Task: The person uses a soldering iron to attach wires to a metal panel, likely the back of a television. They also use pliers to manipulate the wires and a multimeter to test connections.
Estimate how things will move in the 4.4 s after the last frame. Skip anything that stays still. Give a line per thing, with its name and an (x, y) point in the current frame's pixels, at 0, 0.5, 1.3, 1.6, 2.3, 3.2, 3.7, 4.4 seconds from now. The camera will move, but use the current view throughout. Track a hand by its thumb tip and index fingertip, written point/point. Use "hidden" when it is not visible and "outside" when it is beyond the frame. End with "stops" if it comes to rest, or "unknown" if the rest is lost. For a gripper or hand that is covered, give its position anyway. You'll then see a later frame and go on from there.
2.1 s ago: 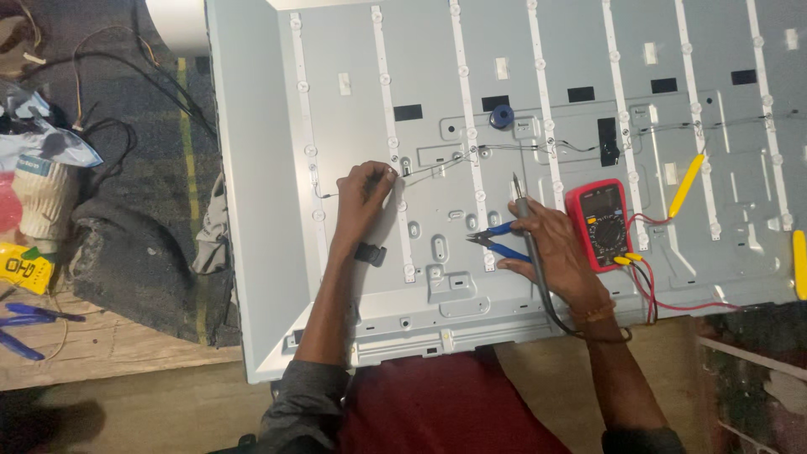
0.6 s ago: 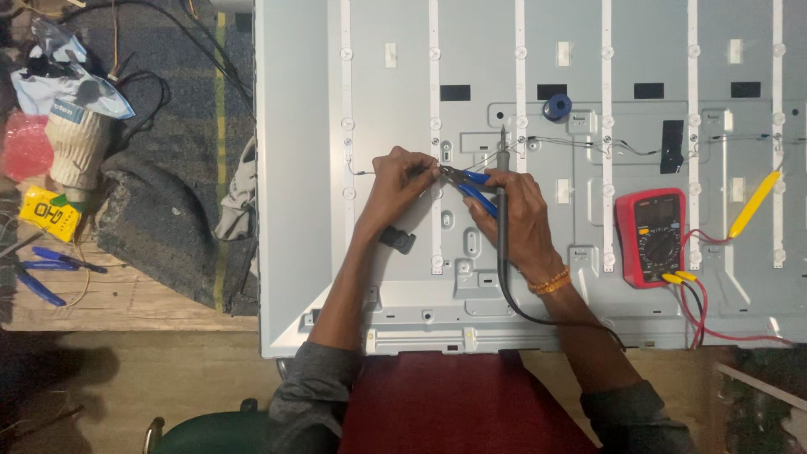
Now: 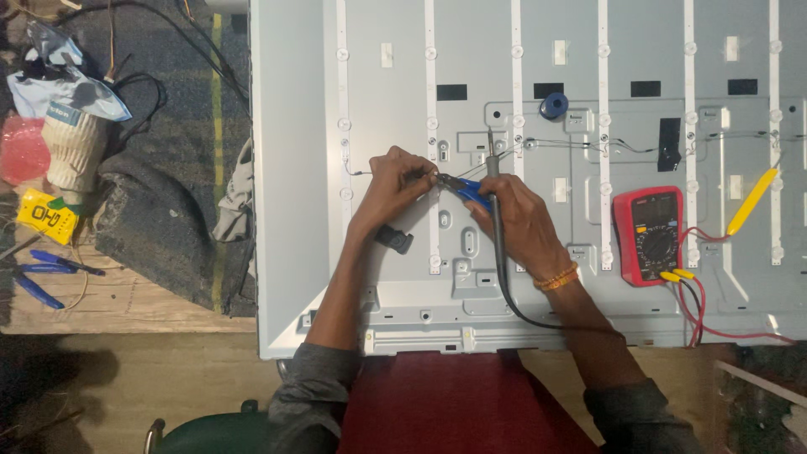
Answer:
grey soldering iron: (496, 195) (515, 212) (456, 159) (458, 164) (499, 146) (479, 193) stops
blue-handled cutting pliers: (465, 189) (482, 208) stops
thin backlight wire: (444, 180) (445, 175) (430, 162) (432, 166) (449, 166) (450, 154) stops
left hand: (434, 182)/(433, 171) (432, 174)/(434, 168) (425, 166)/(422, 159) (428, 164)/(422, 157) (443, 166)/(440, 160) (444, 143)/(442, 144) stops
right hand: (469, 205)/(487, 188) (479, 228)/(500, 204) (442, 168)/(441, 148) (447, 171)/(444, 156) (482, 153)/(480, 146) (468, 192)/(473, 170) stops

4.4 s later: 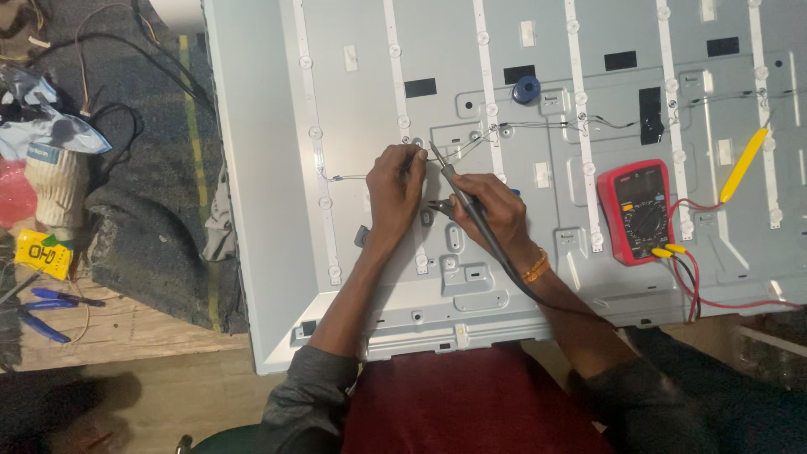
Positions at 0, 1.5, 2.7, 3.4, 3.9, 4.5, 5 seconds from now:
grey soldering iron: (463, 201) (428, 164) (437, 197) (444, 208) (452, 210) (442, 205) (453, 210)
blue-handled cutting pliers: (449, 208) (449, 208) (464, 165) (481, 179) (484, 187) (496, 174) (498, 161)
left hand: (423, 154)/(420, 154) (441, 172)/(452, 168) (446, 213)/(449, 195) (447, 217)/(453, 210) (455, 218)/(456, 210) (450, 216)/(458, 212) (448, 219)/(471, 227)
right hand: (455, 198)/(458, 179) (465, 363)/(447, 324) (484, 184)/(474, 157) (491, 202)/(486, 175) (496, 212)/(492, 184) (506, 202)/(501, 171) (504, 192)/(499, 164)

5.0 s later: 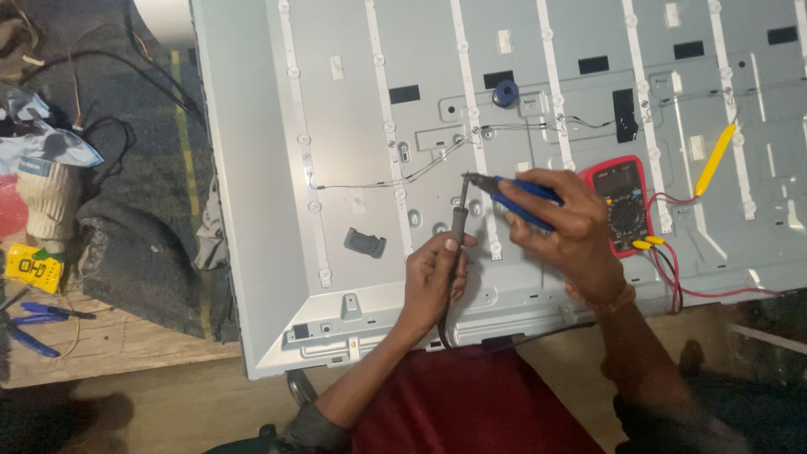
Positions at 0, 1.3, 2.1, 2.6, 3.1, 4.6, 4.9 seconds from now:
grey soldering iron: (456, 235) (467, 213) (491, 226) (502, 183) (478, 194) (472, 194) (473, 166)
blue-handled cutting pliers: (504, 192) (528, 179) (530, 171) stops
thin backlight wire: (411, 178) (411, 178) (411, 178) (424, 182) (428, 179) (430, 169) (432, 170)
left hand: (453, 244)/(475, 250) (469, 220)/(480, 218) (492, 236)/(495, 232) (416, 188)/(409, 181) (423, 184)/(418, 180) (423, 173)/(418, 170) (427, 177)/(422, 171)
right hand: (507, 216)/(502, 189) (520, 200)/(536, 168) (483, 256)/(495, 216) (491, 183)/(502, 170) (466, 191)/(471, 178) (461, 193)/(464, 181) (457, 171)/(453, 162)

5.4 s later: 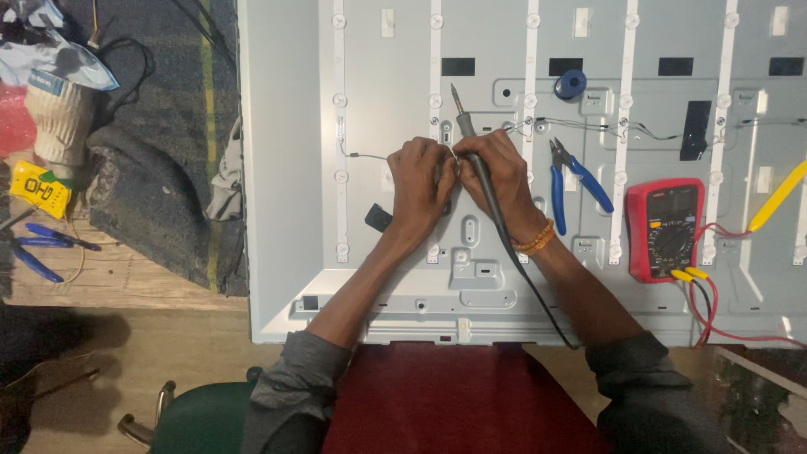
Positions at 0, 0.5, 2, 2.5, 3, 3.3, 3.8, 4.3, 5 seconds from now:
grey soldering iron: (477, 154) (514, 131) (487, 196) (486, 194) (487, 194) (491, 160) (472, 164) (546, 126) (498, 197)
right hand: (462, 161)/(461, 148) (500, 140)/(496, 129) (474, 192)/(480, 177) (472, 191)/(479, 175) (474, 188)/(482, 172) (478, 162)/(476, 151) (459, 169)/(458, 158) (536, 132)/(533, 119) (485, 191)/(500, 176)

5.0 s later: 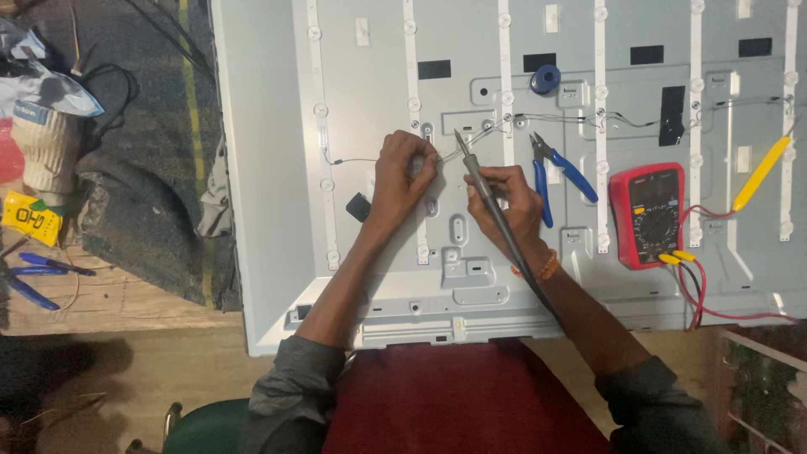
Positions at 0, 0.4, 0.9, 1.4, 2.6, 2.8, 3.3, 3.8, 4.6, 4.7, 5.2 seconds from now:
grey soldering iron: (485, 192) (474, 196) (473, 196) (474, 196) (475, 198) (474, 196) (480, 191) (466, 160) (515, 123) (529, 136) (494, 168)
right hand: (472, 186)/(486, 170) (462, 194)/(469, 180) (460, 194)/(466, 181) (460, 195)/(466, 182) (464, 194)/(470, 178) (463, 193)/(471, 178) (467, 186)/(476, 170) (452, 162)/(449, 150) (506, 133)/(507, 124) (516, 138)/(517, 131) (483, 168)/(482, 158)

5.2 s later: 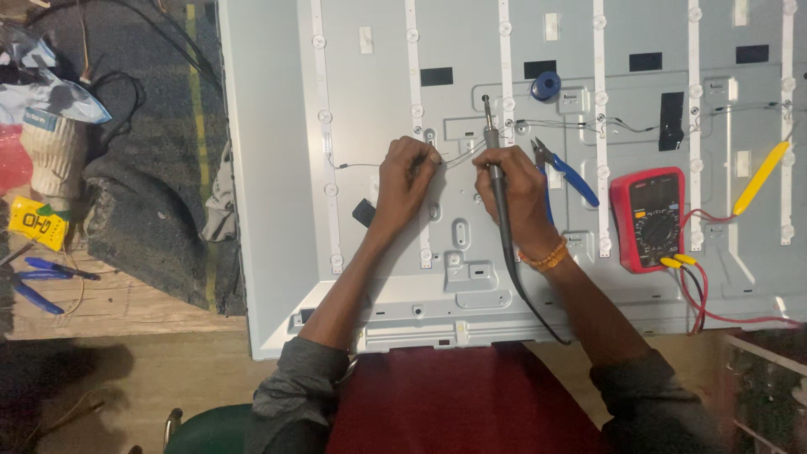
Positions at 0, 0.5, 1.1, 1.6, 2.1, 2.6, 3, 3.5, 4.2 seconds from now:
grey soldering iron: (497, 170) (547, 88) (473, 131) (483, 126) (478, 124) (517, 182) (501, 192) stops
blue solder spool: (545, 86) (540, 85) (461, 135) (471, 127) (465, 126) (471, 122) stops
right hand: (486, 170)/(485, 160) (532, 95)/(539, 72) (449, 151)/(455, 110) (462, 143)/(467, 119) (453, 142)/(464, 113) (503, 177)/(507, 156) (486, 186)/(491, 171) stops

